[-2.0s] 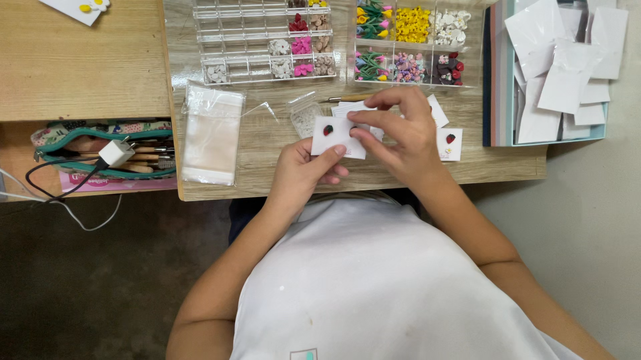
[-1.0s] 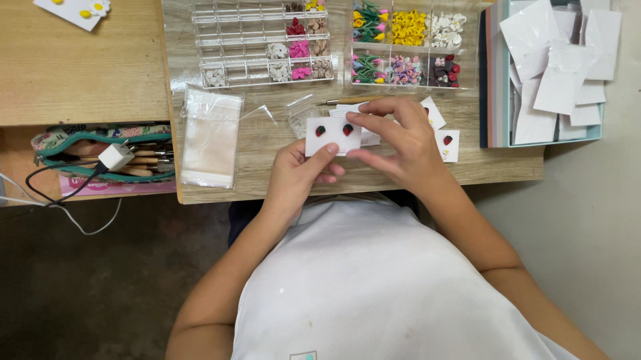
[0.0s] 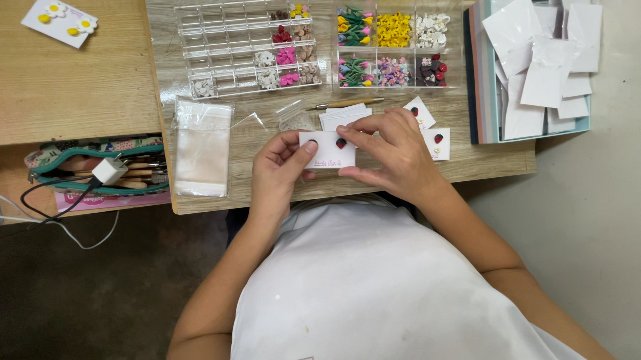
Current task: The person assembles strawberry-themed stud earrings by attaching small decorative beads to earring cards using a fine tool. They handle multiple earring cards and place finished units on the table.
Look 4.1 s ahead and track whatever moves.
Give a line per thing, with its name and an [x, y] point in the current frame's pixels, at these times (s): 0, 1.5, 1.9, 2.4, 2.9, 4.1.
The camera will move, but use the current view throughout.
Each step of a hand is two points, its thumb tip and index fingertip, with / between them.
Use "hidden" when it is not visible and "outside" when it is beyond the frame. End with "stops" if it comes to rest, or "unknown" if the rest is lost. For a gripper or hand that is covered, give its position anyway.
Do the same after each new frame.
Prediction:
white earring card with strawberry studs: [327, 150] [367, 78] [382, 65] [381, 69] [346, 104] [309, 135]
left hand: [315, 144]/[310, 136] [366, 89]/[359, 50] [379, 77]/[376, 39] [378, 80]/[376, 44] [345, 115]/[340, 87] [319, 144]/[304, 118]
right hand: [336, 168]/[341, 132] [429, 39]/[427, 27] [424, 34]/[422, 21] [425, 32]/[422, 26] [419, 64]/[415, 54] [364, 132]/[359, 127]

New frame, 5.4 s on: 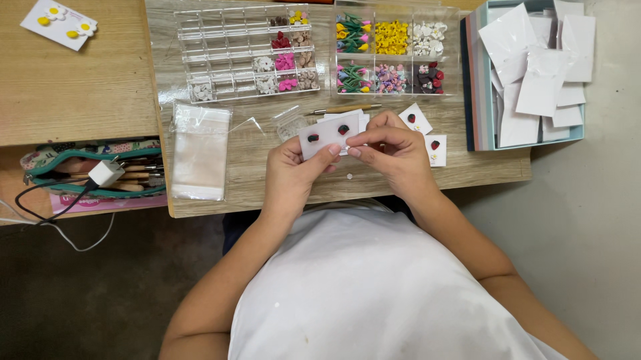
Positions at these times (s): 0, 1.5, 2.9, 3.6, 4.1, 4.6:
white earring card with strawberry studs: [330, 136] [337, 143] [338, 146] [331, 140] [320, 132] [322, 123]
small white daisy stud: [347, 146] [351, 150] [352, 150] [345, 143] [335, 134] [337, 127]
left hand: [340, 146]/[332, 144] [343, 153]/[338, 148] [344, 152]/[339, 142] [334, 148]/[329, 139] [314, 143]/[314, 134] [314, 135]/[316, 128]
right hand: [349, 149]/[351, 139] [350, 155]/[354, 141] [350, 156]/[355, 144] [355, 148]/[361, 128] [353, 180]/[341, 171] [350, 169]/[348, 167]

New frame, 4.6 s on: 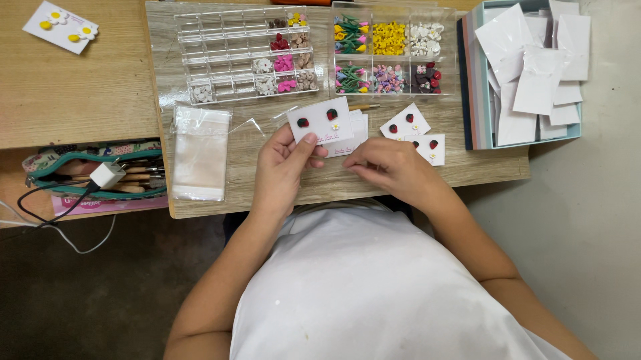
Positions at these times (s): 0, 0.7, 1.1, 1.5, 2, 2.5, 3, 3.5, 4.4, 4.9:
white earring card with strawberry studs: [320, 123] [342, 126] [345, 127] [344, 133] [349, 137] [352, 137] [353, 139] [353, 142] [355, 141] [351, 134]
small white daisy stud: [335, 127] [356, 130] [357, 128] [358, 135] [359, 142] hidden hidden hidden hidden hidden
left hand: [313, 136]/[314, 128] [324, 143]/[332, 130] [327, 145]/[337, 130] [334, 150]/[335, 130] [336, 152]/[339, 134] [338, 151]/[330, 128] [340, 152]/[336, 138] [340, 152]/[336, 139] [333, 148]/[336, 139] [329, 144]/[333, 132]
right hand: [349, 168]/[346, 167] [345, 147]/[345, 140] [340, 142]/[339, 138] [344, 142]/[355, 127] [339, 150]/[349, 109] [346, 146]/[351, 118] [345, 151]/[353, 123] [346, 153]/[353, 132] [347, 149]/[358, 128] [348, 146]/[350, 140]

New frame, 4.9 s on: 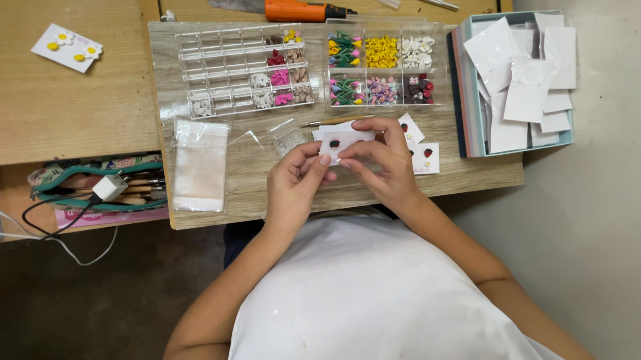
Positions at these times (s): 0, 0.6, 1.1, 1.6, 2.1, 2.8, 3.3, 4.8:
left hand: [325, 157]/[329, 145] [331, 160]/[333, 150] [337, 165]/[333, 154] [340, 167]/[337, 158] [339, 168]/[335, 157] [339, 168]/[332, 157] [326, 162]/[330, 157] [341, 171]/[329, 163]

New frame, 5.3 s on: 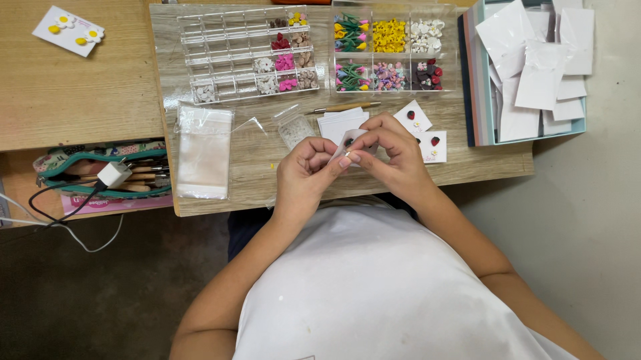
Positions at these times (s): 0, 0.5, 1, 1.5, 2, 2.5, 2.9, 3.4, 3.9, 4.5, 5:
white earring card with strawberry studs: [356, 145] [362, 147] [336, 131] [337, 130] [311, 149] [255, 155] [265, 156] [262, 159] [263, 159] stops
small white daisy stud: [348, 154] [347, 153] [321, 136] [322, 137] [299, 158] [245, 165] [254, 165] stops
left hand: [346, 159]/[337, 151] [346, 159]/[340, 152] [318, 138]/[315, 132] [303, 137]/[308, 134] [323, 154]/[307, 140] [269, 156]/[256, 146] [278, 159]/[267, 149] [274, 161]/[264, 153] [276, 162]/[266, 152] [275, 163]/[269, 152] [280, 163]/[273, 153]
right hand: [351, 152]/[354, 149] [351, 151]/[372, 140] [363, 129]/[367, 105] [363, 132]/[370, 112] [338, 152]/[344, 141] [320, 134]/[316, 130] [296, 138]/[295, 137] [290, 139]/[301, 140] [290, 139]/[296, 139] stops

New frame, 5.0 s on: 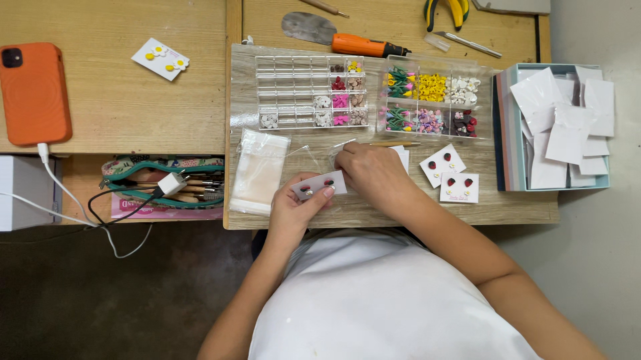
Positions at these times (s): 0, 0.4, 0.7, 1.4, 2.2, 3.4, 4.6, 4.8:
white earring card with strawberry studs: [319, 187] [320, 190] [332, 191] [338, 193] [360, 215] [362, 215] [339, 213] [327, 198]
left hand: [332, 190]/[325, 180] [339, 193]/[332, 184] [342, 196]/[337, 188] [352, 197]/[346, 189] [374, 218]/[371, 210] [376, 219]/[372, 212] [354, 218]/[350, 209] [340, 202]/[337, 192]
right hand: [345, 170]/[344, 170] [344, 171]/[351, 170] [352, 175]/[353, 174] [362, 177]/[363, 176] [379, 201]/[377, 201] [383, 206]/[381, 207] [375, 188]/[380, 185] [361, 173]/[364, 169]

